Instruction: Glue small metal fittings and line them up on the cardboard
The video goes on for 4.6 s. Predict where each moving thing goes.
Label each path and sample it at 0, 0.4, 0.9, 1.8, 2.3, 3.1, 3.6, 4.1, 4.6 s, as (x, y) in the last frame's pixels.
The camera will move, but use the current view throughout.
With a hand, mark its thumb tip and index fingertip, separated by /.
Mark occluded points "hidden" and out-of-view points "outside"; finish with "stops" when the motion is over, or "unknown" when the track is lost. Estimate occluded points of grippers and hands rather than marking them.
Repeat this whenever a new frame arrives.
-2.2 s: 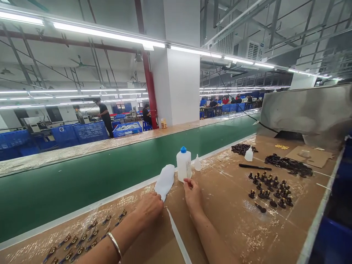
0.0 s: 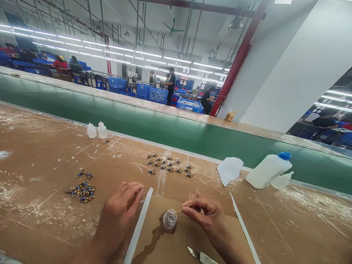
thin wooden toothpick: (179, 211) (180, 211) (176, 209) (178, 215) (178, 216) (179, 217) (177, 219) (179, 220) (179, 221)
right hand: (183, 208)/(183, 212) (184, 207)/(183, 211) (179, 206)/(178, 210) (180, 211)/(181, 218) (180, 212)/(180, 218) (184, 212)/(183, 218) (180, 215)/(179, 219) (182, 216)/(181, 221) (183, 216)/(181, 223)

